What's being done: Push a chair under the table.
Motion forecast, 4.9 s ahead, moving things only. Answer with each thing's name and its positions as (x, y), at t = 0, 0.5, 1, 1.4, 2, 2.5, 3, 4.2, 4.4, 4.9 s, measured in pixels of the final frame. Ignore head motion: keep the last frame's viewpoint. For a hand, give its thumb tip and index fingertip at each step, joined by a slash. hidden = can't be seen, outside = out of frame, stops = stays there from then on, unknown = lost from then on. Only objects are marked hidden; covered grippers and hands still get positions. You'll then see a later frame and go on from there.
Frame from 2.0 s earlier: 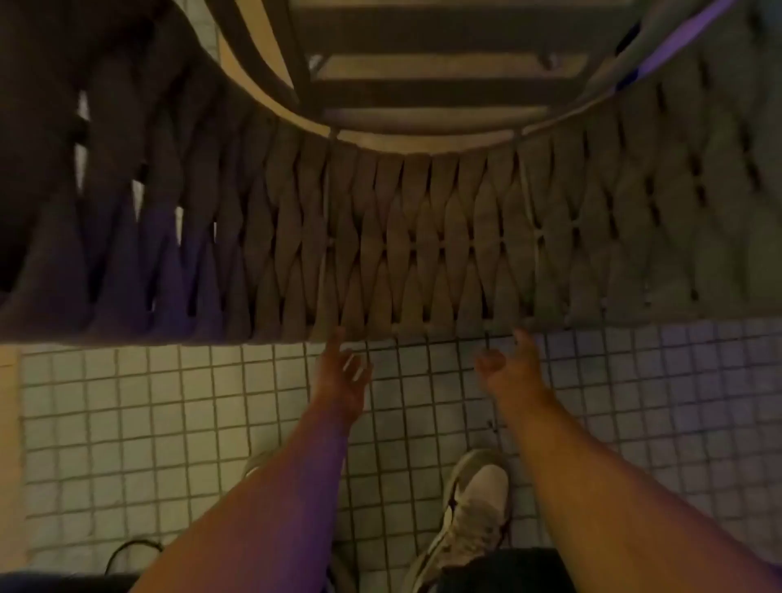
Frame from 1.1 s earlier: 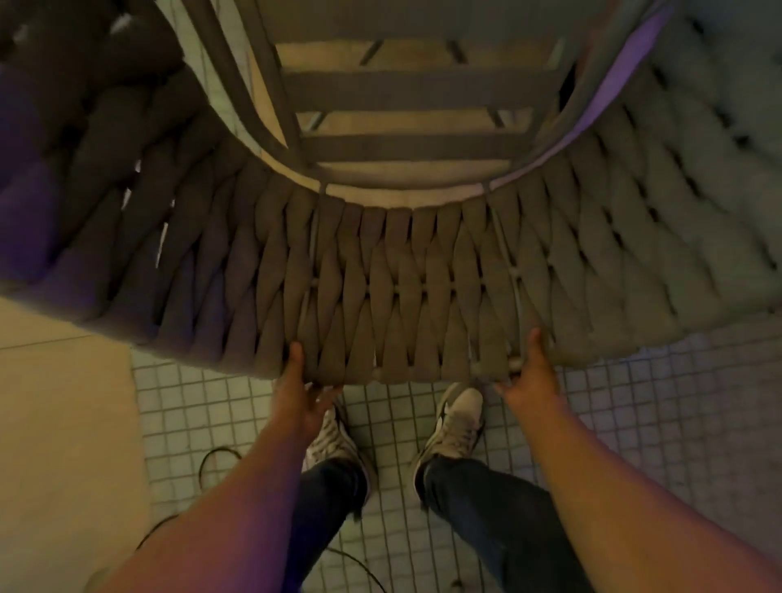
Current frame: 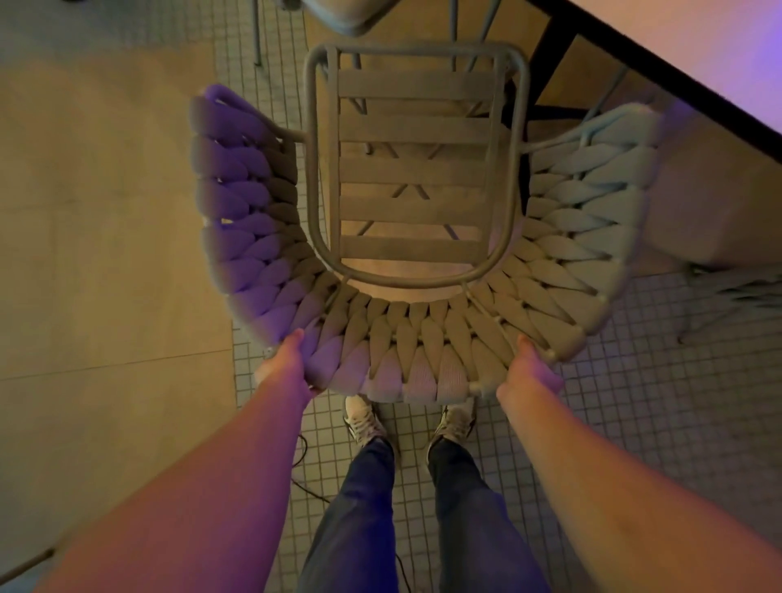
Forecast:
woven chair with slatted seat: (413, 245) (412, 263) (405, 268) (400, 267) (395, 250) (380, 246) (378, 231) (397, 227) stops
left hand: (306, 326)/(296, 347) (302, 320)/(294, 341) (292, 300)/(284, 333) (242, 199)/(214, 165) (232, 162)/(211, 107) (261, 103)/(260, 46) (285, 59)/(294, 5) (309, 51)/outside (305, 54)/outside (307, 46)/outside
right hand: (519, 334)/(535, 361) (530, 337)/(541, 359) (532, 313)/(562, 338) (592, 225)/(620, 184) (583, 212)/(597, 150) (562, 277)/(606, 223) (545, 278)/(596, 233) (573, 262)/(625, 215) stops

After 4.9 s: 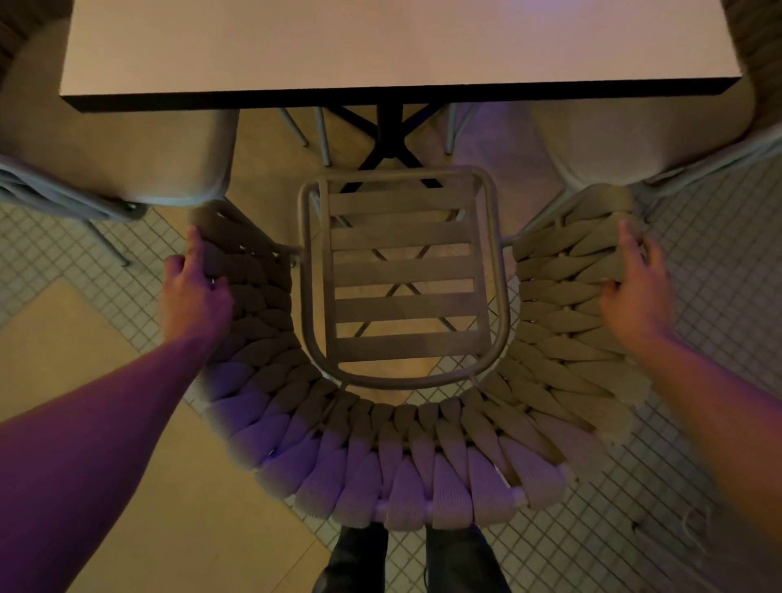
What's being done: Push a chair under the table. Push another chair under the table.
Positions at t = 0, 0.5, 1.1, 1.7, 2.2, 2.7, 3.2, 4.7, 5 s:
woven chair with slatted seat: (406, 350) (404, 349) (470, 322) stops
woven chair with cushioned seat: (684, 132) (684, 132) (684, 132) (684, 132) (684, 132) (684, 132) (684, 132) (752, 17) outside
left hand: (224, 279)/(189, 226) (222, 280)/(190, 227) (348, 264)/(324, 237) (733, 343)/(686, 318) outside outside outside outside outside
right hand: (611, 287)/(625, 222) (606, 287)/(623, 223) (599, 271)/(628, 242) outside outside outside outside outside outside

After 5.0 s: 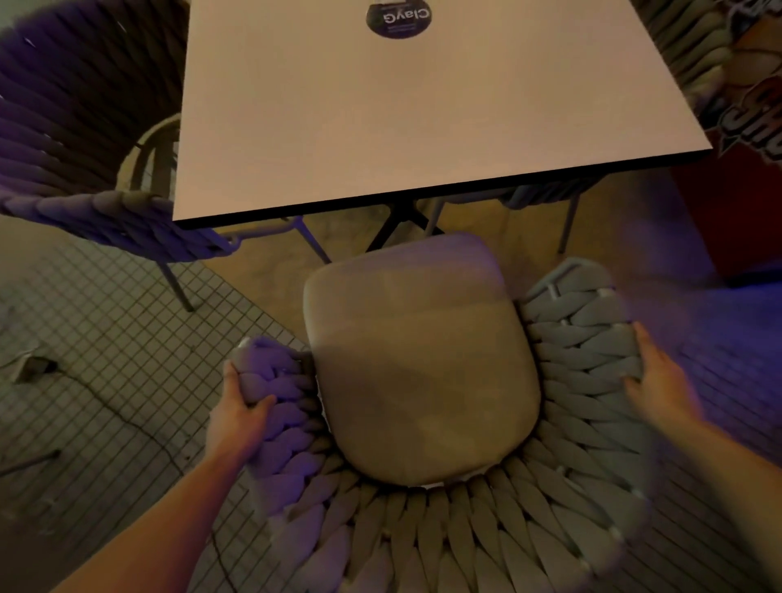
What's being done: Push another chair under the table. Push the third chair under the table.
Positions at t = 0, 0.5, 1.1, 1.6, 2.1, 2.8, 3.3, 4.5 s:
woven chair with cushioned seat: (434, 422) (443, 417) (451, 408) (449, 409) (449, 411) (449, 411) hidden hidden
left hand: (273, 395)/(226, 360) (285, 372)/(244, 334) (293, 355)/(251, 318) (293, 355)/(250, 318) (299, 337)/(267, 301) outside outside outside
right hand: (623, 380)/(637, 325) (634, 393)/(656, 340) (638, 380)/(663, 329) (641, 380)/(665, 331) (529, 332)/(552, 303) (11, 288)/(63, 258) outside outside

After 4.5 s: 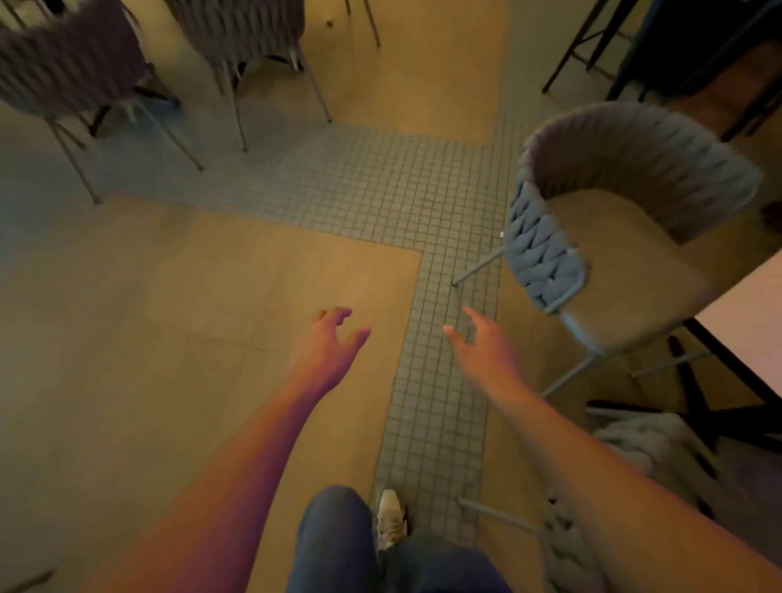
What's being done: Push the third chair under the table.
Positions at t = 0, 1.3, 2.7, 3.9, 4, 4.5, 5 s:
woven chair with cushioned seat: (617, 238) (617, 238) (579, 214) (614, 212) stops
left hand: (365, 327)/(349, 313) (532, 21)/(531, 28) (710, 146)/(742, 155) (741, 142)/outside (746, 145)/outside (752, 147)/outside (746, 145)/outside
right hand: (445, 321)/(464, 303) (556, 62)/(569, 80) (593, 209)/(603, 231) (620, 226)/(647, 248) (625, 230)/(651, 252) stops

